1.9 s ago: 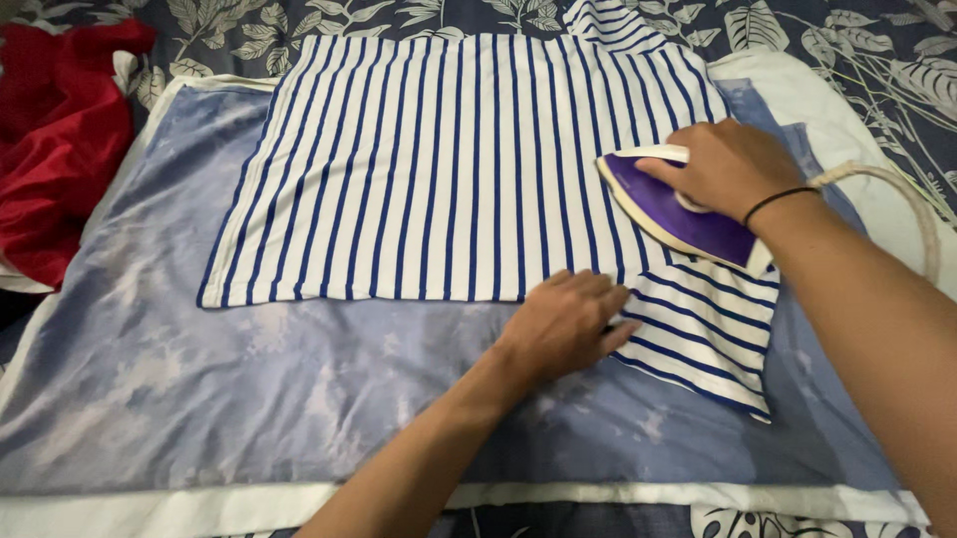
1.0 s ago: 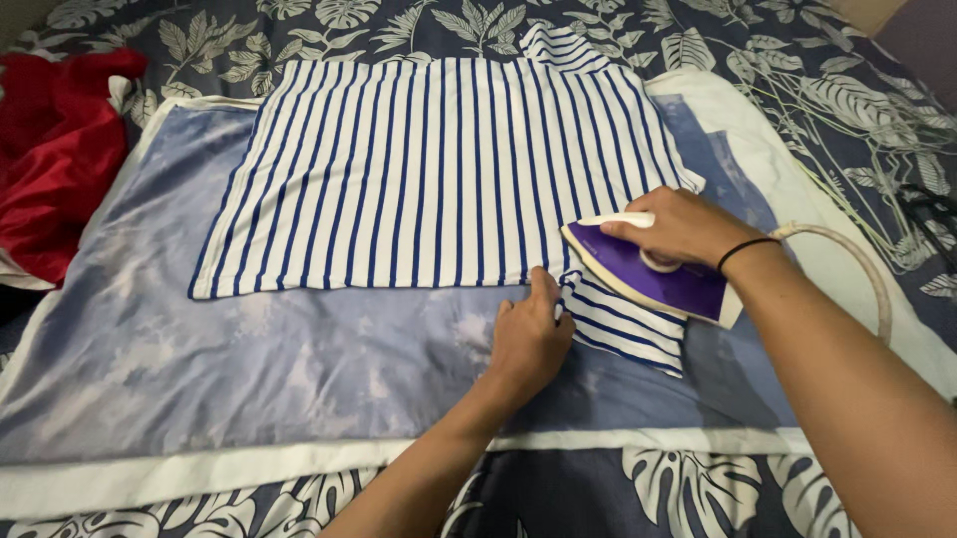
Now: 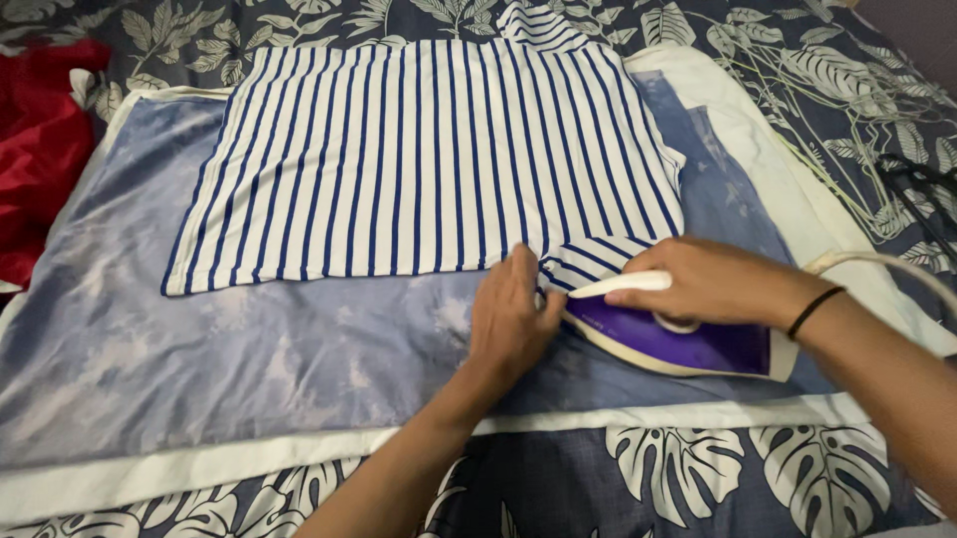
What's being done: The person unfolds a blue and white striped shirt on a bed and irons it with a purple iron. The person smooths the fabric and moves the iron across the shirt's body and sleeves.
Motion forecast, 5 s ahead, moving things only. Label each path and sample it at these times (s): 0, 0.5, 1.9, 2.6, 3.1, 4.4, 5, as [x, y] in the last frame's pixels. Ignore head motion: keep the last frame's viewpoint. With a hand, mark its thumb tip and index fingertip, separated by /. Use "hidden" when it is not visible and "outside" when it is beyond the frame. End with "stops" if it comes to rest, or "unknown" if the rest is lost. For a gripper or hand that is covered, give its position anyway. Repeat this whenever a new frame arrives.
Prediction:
purple and white iron: [682, 330] [617, 233] [667, 252] [645, 203] [668, 236] [651, 199] [638, 179]
left hand: [552, 290]/[534, 269] [518, 194]/[511, 159] [563, 208]/[543, 197] [562, 230]/[555, 189] stops
right hand: [607, 298]/[640, 316] [574, 178]/[593, 179] [636, 198]/[658, 204] [623, 148]/[648, 155] [632, 184]/[651, 192] [624, 145]/[643, 155] [618, 130]/[644, 134]

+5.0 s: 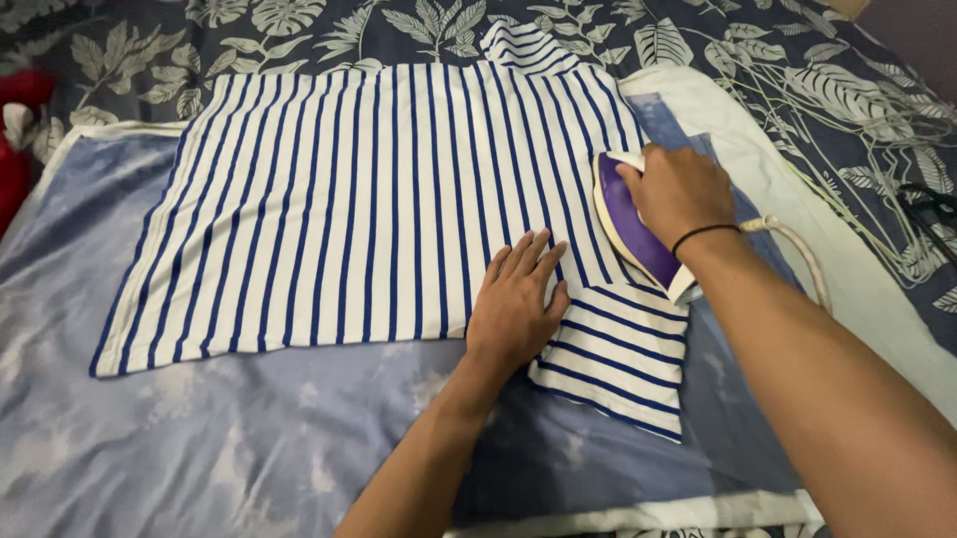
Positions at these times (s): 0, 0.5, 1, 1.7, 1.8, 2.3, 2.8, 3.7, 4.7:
purple and white iron: [643, 224] [676, 222] [690, 280] [678, 336] [674, 327] [667, 308] [679, 372] [664, 363] [649, 342]
left hand: [563, 285]/[560, 241] [561, 284]/[559, 239] [562, 337]/[565, 289] [552, 351]/[539, 352] [551, 353]/[539, 352] [546, 346]/[536, 346] [544, 344]/[539, 347] [538, 350]/[550, 316] [542, 351]/[545, 330]
right hand: [620, 173]/[648, 176] [659, 162]/[688, 166] [657, 214]/[683, 228] [626, 301]/[649, 288] [624, 289]/[651, 277] [615, 271]/[644, 272] [615, 337]/[642, 332] [623, 299]/[646, 298] [599, 291]/[618, 286]

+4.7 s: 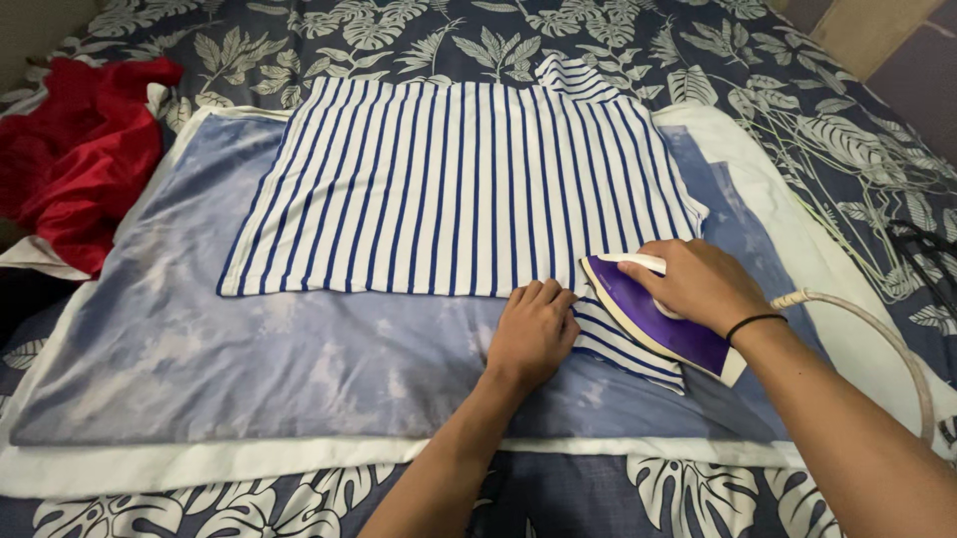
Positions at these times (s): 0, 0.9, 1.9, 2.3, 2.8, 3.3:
purple and white iron: [661, 314] [655, 280] [590, 250] [502, 237] [532, 243] [458, 211]
left hand: [569, 316]/[572, 300] [569, 315]/[571, 298] [567, 310]/[566, 300] [571, 324]/[567, 298] [369, 193]/[370, 189] [256, 184]/[232, 164]
right hand: [623, 267]/[638, 268] [615, 245]/[634, 235] [549, 224]/[573, 217] [452, 212]/[483, 206] [497, 221]/[517, 210] [419, 176]/[434, 170]

